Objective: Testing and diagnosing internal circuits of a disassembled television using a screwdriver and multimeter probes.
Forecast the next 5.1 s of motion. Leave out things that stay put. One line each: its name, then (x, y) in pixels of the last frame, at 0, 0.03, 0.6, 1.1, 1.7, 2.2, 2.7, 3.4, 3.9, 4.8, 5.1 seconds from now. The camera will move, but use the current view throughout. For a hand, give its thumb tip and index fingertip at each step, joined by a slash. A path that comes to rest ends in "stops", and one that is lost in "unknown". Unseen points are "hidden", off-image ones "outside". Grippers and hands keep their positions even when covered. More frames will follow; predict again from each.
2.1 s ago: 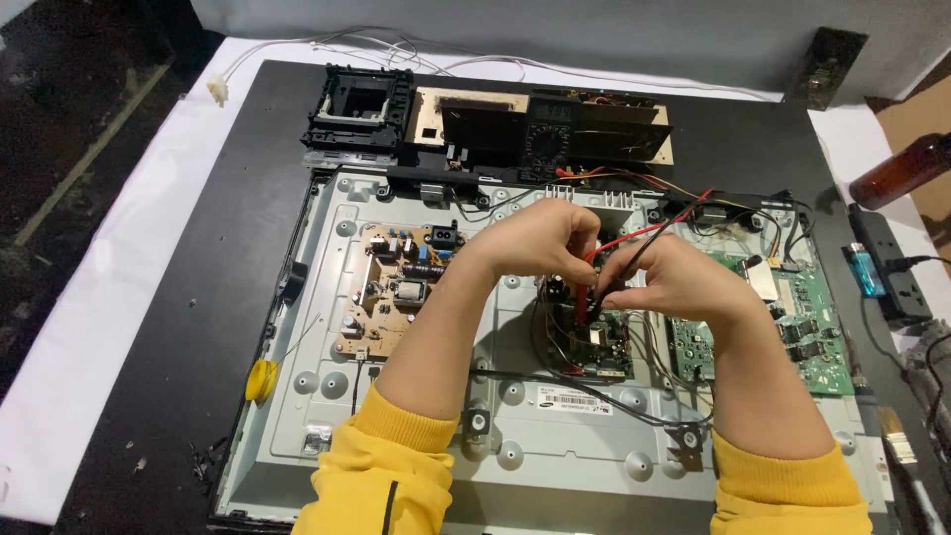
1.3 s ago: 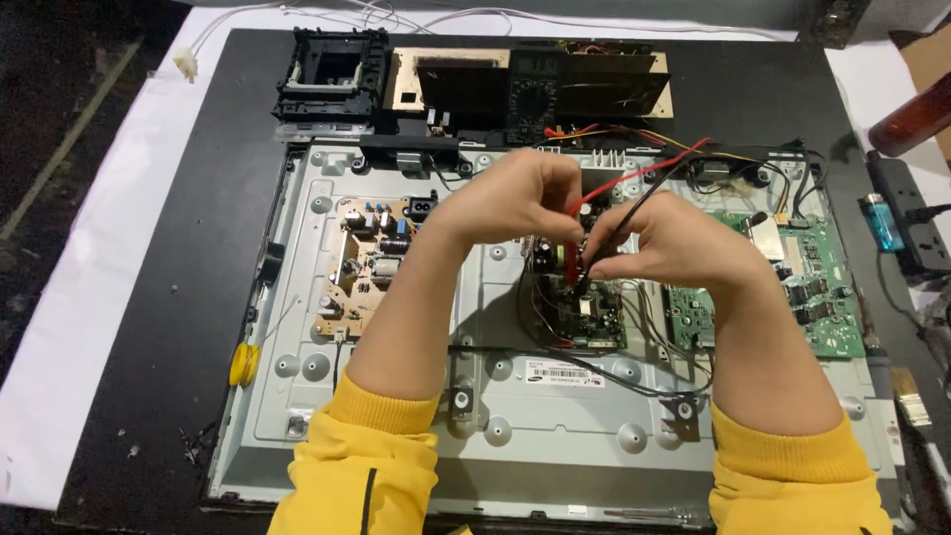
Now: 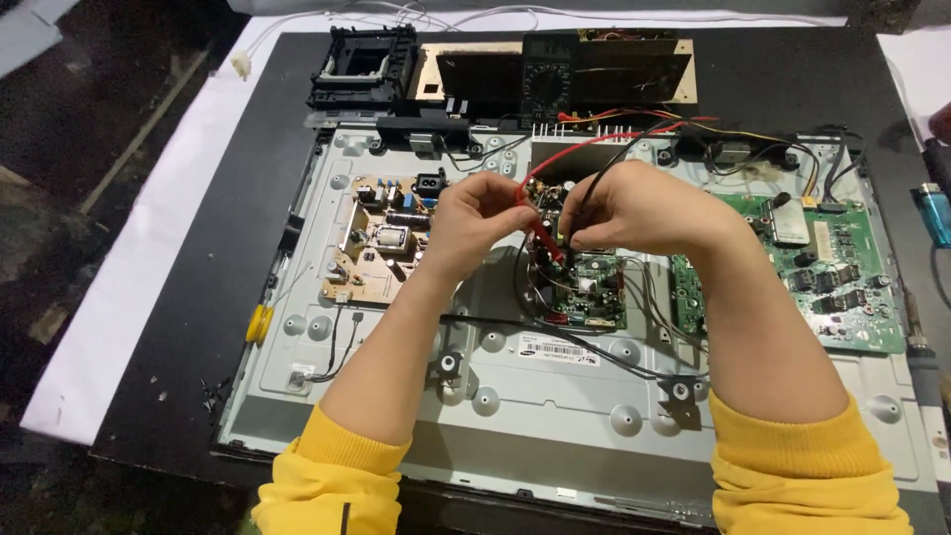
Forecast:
red multimeter probe: (544, 236) (542, 237) (540, 241) (545, 248) (546, 255) (545, 253) (546, 260) (546, 259) (546, 258) (554, 264) (558, 261)
black multimeter probe: (574, 224) (573, 225) (576, 230) (576, 233) (572, 244) (575, 243) (574, 256) (568, 262) stops
left hand: (537, 212)/(527, 194) (537, 213)/(526, 194) (538, 218)/(528, 198) (538, 217)/(528, 197) (547, 231)/(538, 209) (544, 226)/(535, 206) (549, 232)/(540, 212) (545, 231)/(538, 210) (551, 230)/(545, 213) (564, 235)/(564, 203) (561, 239)/(572, 202)
right hand: (574, 248)/(560, 239) (575, 247)/(560, 239) (580, 240)/(562, 234) (577, 245)/(563, 235) (573, 255)/(559, 247) (576, 256)/(564, 247) (580, 266)/(561, 258) (572, 279)/(548, 273) (570, 279)/(547, 272) (573, 273)/(551, 265) (577, 264)/(557, 268)

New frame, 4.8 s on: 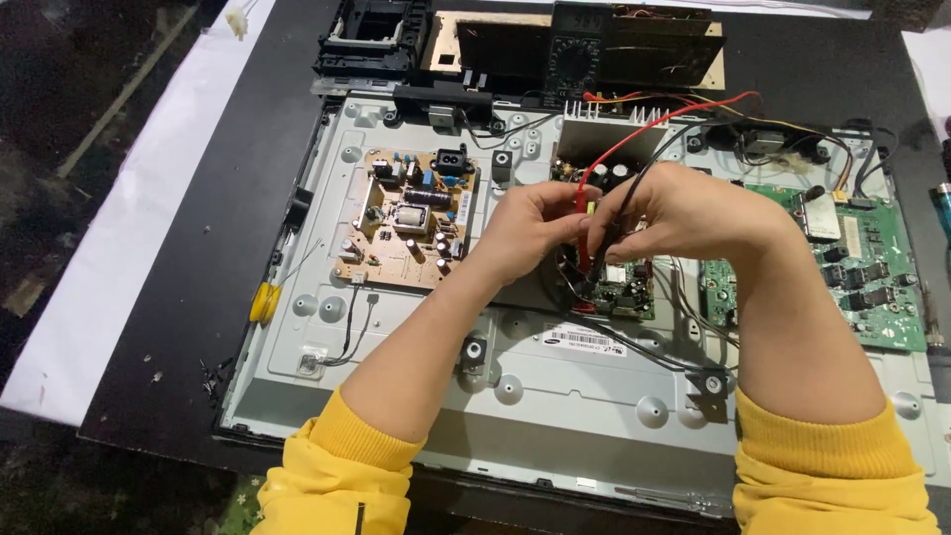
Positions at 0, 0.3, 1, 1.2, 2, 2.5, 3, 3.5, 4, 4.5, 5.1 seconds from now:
red multimeter probe: (582, 250) (586, 246) (586, 252) (587, 255) (594, 252) (594, 254) (594, 252) (599, 251) (597, 249) (620, 250) (621, 253)
black multimeter probe: (603, 250) (603, 251) (606, 249) (607, 250) (619, 245) (619, 244) (623, 240) (625, 243) (643, 235) stops
left hand: (596, 219)/(596, 186) (592, 223)/(604, 185) (595, 225)/(600, 186) (594, 225)/(602, 193) (599, 228)/(599, 195) (600, 232)/(597, 202) (601, 231)/(599, 203) (603, 233)/(599, 202) (604, 224)/(600, 189) (622, 229)/(617, 205) (623, 228)/(618, 208)
right hand: (610, 259)/(587, 250) (614, 250)/(591, 254) (614, 254)/(597, 255) (617, 257)/(597, 258) (618, 256)/(608, 249) (619, 251)/(608, 245) (616, 251)/(611, 246) (620, 250)/(612, 246) (635, 243)/(631, 241) (643, 251)/(639, 250) (640, 248)/(641, 246)

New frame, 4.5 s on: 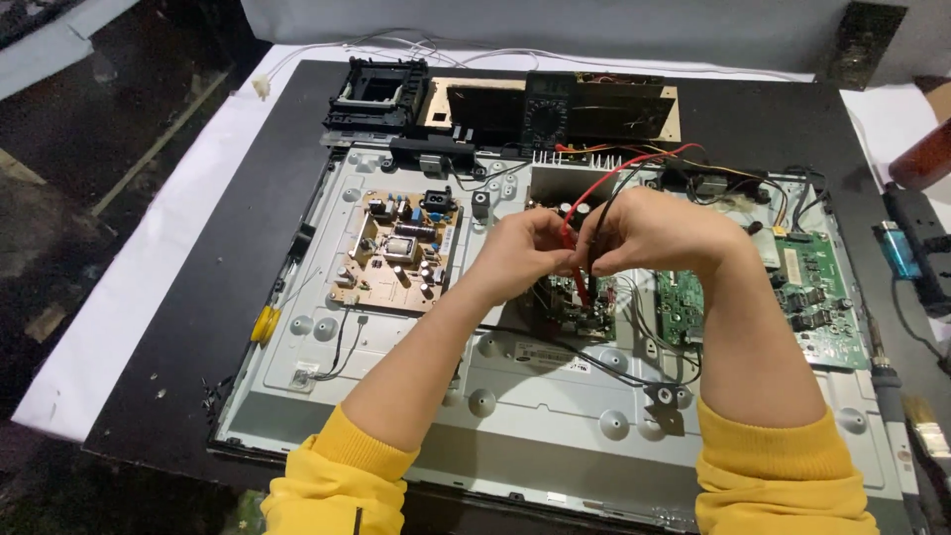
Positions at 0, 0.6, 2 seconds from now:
red multimeter probe: (578, 278) (579, 281) (621, 245)
black multimeter probe: (593, 265) (594, 264) (635, 252)
left hand: (578, 259)/(573, 238) (579, 258)/(575, 241) (562, 309)/(554, 210)
right hand: (591, 275)/(588, 275) (590, 273)/(591, 273) (618, 207)/(617, 220)

